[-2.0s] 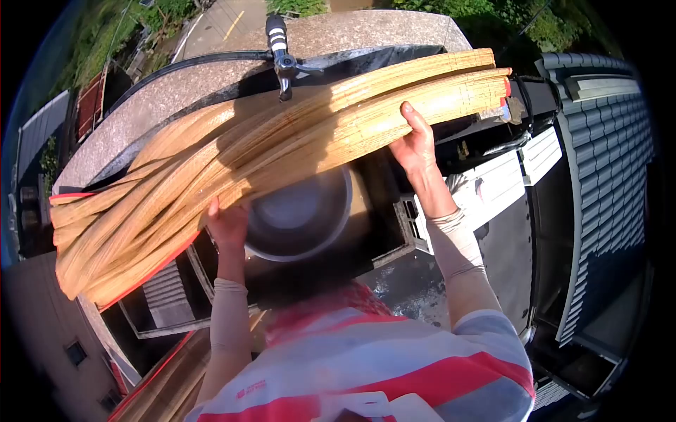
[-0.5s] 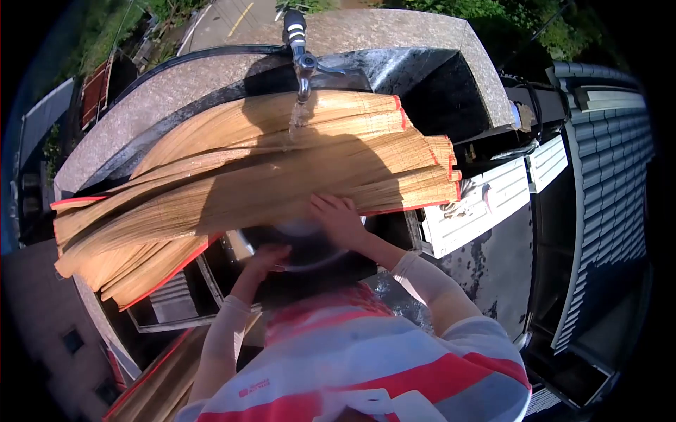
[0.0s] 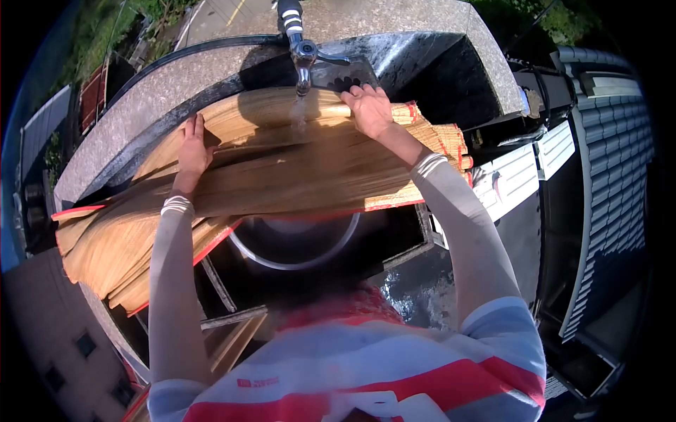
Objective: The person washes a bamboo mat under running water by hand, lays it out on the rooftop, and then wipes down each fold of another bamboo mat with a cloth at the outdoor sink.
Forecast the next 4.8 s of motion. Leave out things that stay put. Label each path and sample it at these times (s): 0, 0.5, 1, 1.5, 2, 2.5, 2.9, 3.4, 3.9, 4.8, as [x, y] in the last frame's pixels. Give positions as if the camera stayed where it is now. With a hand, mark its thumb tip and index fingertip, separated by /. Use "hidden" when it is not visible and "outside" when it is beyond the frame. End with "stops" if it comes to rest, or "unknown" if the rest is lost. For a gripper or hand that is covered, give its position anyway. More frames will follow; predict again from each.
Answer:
woven bamboo mat with red trim: [269, 167] [274, 181] [267, 183] [273, 186] [269, 177] [287, 178] [292, 156] [264, 128] [291, 107] [287, 124]
left hand: [211, 147]/[201, 113] [268, 225]/[264, 209] [302, 241]/[292, 236] [221, 239]/[237, 226] [160, 237]/[163, 221] [238, 232]/[237, 224] [132, 200]/[139, 187] [301, 194]/[296, 160] [292, 134]/[280, 98] [299, 182]/[309, 157]
right hand: [356, 109]/[344, 95] [423, 186]/[417, 171] [323, 180]/[327, 152] [358, 203]/[342, 171] [367, 147]/[354, 134] [394, 140]/[393, 116] [378, 173]/[366, 191] [352, 98]/[377, 83] [355, 121]/[344, 127] [318, 145]/[318, 157]

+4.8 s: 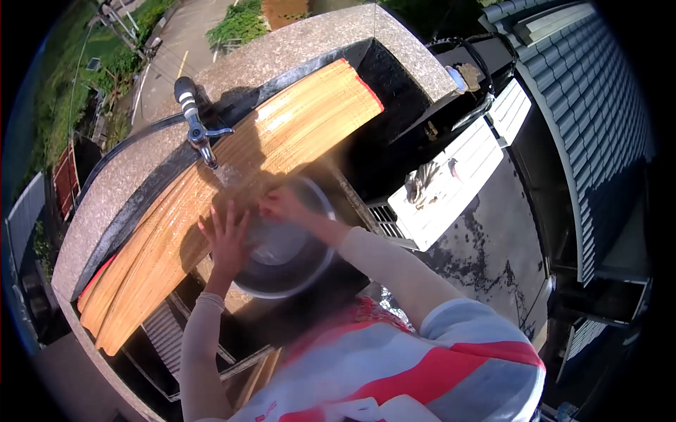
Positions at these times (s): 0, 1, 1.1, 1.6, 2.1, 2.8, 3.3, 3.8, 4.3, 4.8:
woven bamboo mat with red trim: [222, 190] [223, 221] [214, 225] [219, 228] [224, 241] [235, 180] [249, 193] [258, 218] [281, 151] [238, 207]
left hand: [247, 238]/[248, 214] [254, 227]/[241, 208] [258, 266]/[250, 258] [197, 277]/[204, 268] [201, 273]/[208, 268] [230, 213]/[237, 212] [221, 252]/[231, 246] [224, 258]/[234, 244] [216, 210]/[228, 198] [199, 264]/[209, 258]
right hand: [255, 199]/[259, 210] [304, 218]/[311, 211] [274, 191]/[275, 175] [242, 194]/[222, 160] [261, 217]/[244, 190] [310, 144]/[275, 144] [284, 152]/[267, 135] [315, 208]/[291, 199] [352, 151]/[316, 138] [253, 174]/[248, 158]

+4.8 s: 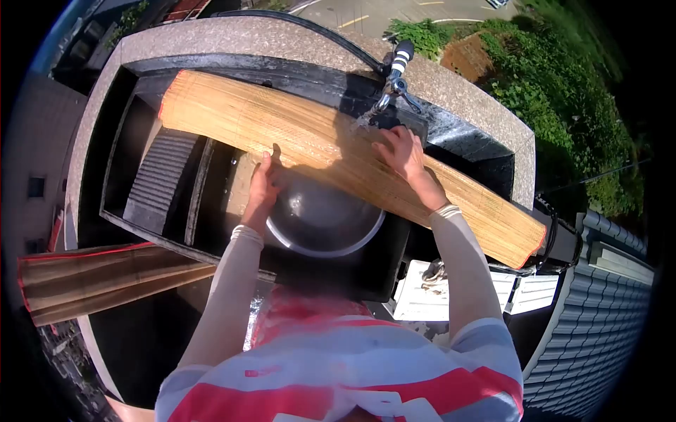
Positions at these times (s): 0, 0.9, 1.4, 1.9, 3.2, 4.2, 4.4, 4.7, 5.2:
woven bamboo mat with red trim: [338, 153] [310, 198] [359, 155] [373, 148] [344, 206] [363, 173] [359, 188] [345, 193] [326, 191]
left hand: [264, 154]/[268, 159] [257, 219]/[268, 216] [293, 174]/[301, 172] [329, 140]/[342, 138] [346, 224]/[346, 226] [346, 246]/[350, 247] [314, 229]/[321, 234] [317, 216]/[327, 212] [313, 230]/[314, 231]
right hand: [377, 146]/[383, 133] [361, 185]/[368, 172] [431, 145]/[440, 128] [442, 151]/[430, 126] [432, 233]/[438, 216] [498, 140]/[494, 126] [461, 206]/[448, 187] [417, 280]/[411, 262] [375, 188]/[381, 157]

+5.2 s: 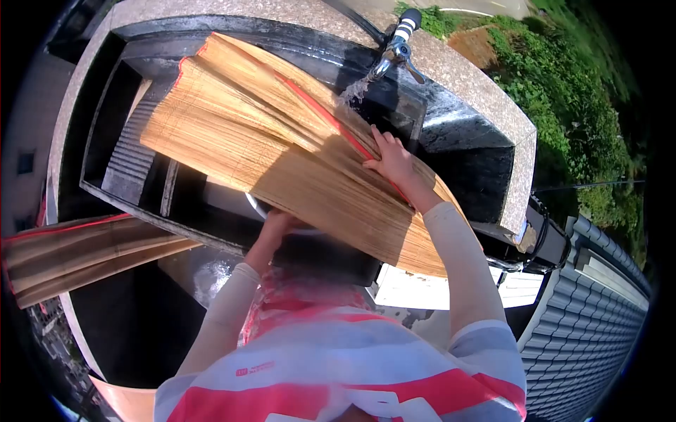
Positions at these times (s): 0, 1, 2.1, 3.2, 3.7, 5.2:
woven bamboo mat with red trim: [312, 164] [325, 169] [317, 159] [337, 166] [340, 167] [367, 202]
chrome faucet lever handle: [412, 68] [412, 68] [412, 68] [395, 64] [362, 57] [387, 46]
left hand: [295, 204]/[296, 206] [252, 168]/[253, 164] [266, 167]/[258, 149] [292, 148]/[289, 141] [313, 221]/[311, 227] [416, 87]/[413, 67]
right hand: [365, 164]/[374, 131] [399, 119]/[402, 121] [376, 134]/[381, 118] [389, 84]/[411, 63] [399, 136]/[418, 109] [384, 270]/[393, 224]

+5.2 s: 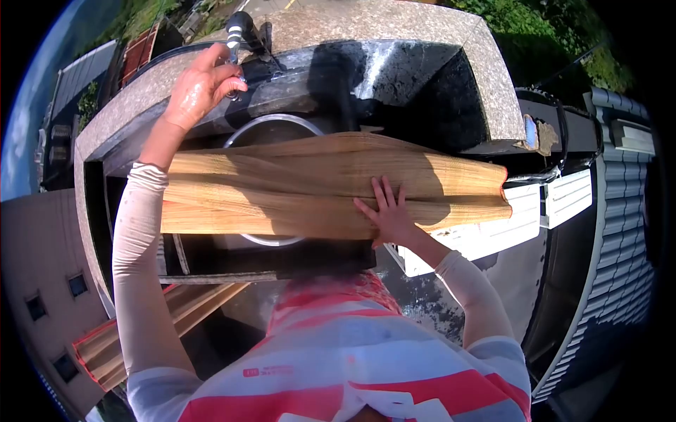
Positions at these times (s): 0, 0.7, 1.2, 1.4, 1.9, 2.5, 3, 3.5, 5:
woven bamboo mat with red trim: [322, 190] [318, 190] [346, 198] [347, 194] [390, 180] outside outside outside outside
left hand: [244, 84]/[237, 70] [317, 265]/[317, 258] [333, 206]/[343, 212] [331, 207]/[344, 213] [242, 231]/[290, 205] [322, 421]/[398, 383] outside [446, 394]/[447, 385] outside
right hand: [376, 245]/[357, 198] [388, 158]/[394, 137] [408, 236]/[396, 188] [403, 221]/[397, 181] [473, 209]/[429, 171] unknown

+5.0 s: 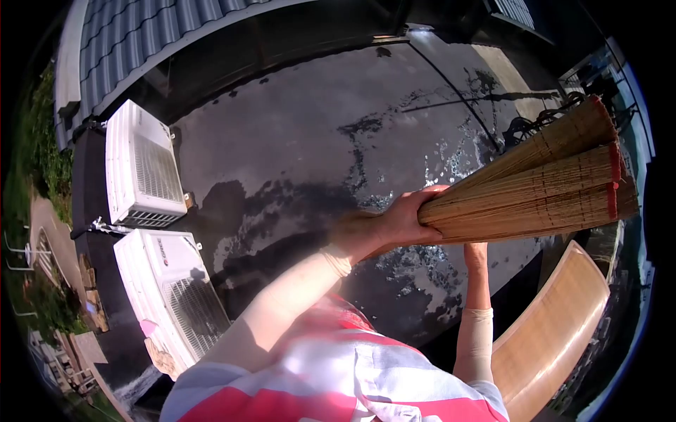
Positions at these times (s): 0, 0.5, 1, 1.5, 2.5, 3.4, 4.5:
woven bamboo mat with red trim: [496, 200] [459, 101] outside outside outside outside outside
left hand: [440, 239]/[448, 188] [392, 101]/[385, 87] outside outside [180, 9]/[177, 12] outside [196, 4]/[184, 9]
right hand: [463, 226]/[471, 211] [495, 148]/[503, 143] outside outside outside outside [192, 29]/[192, 23]

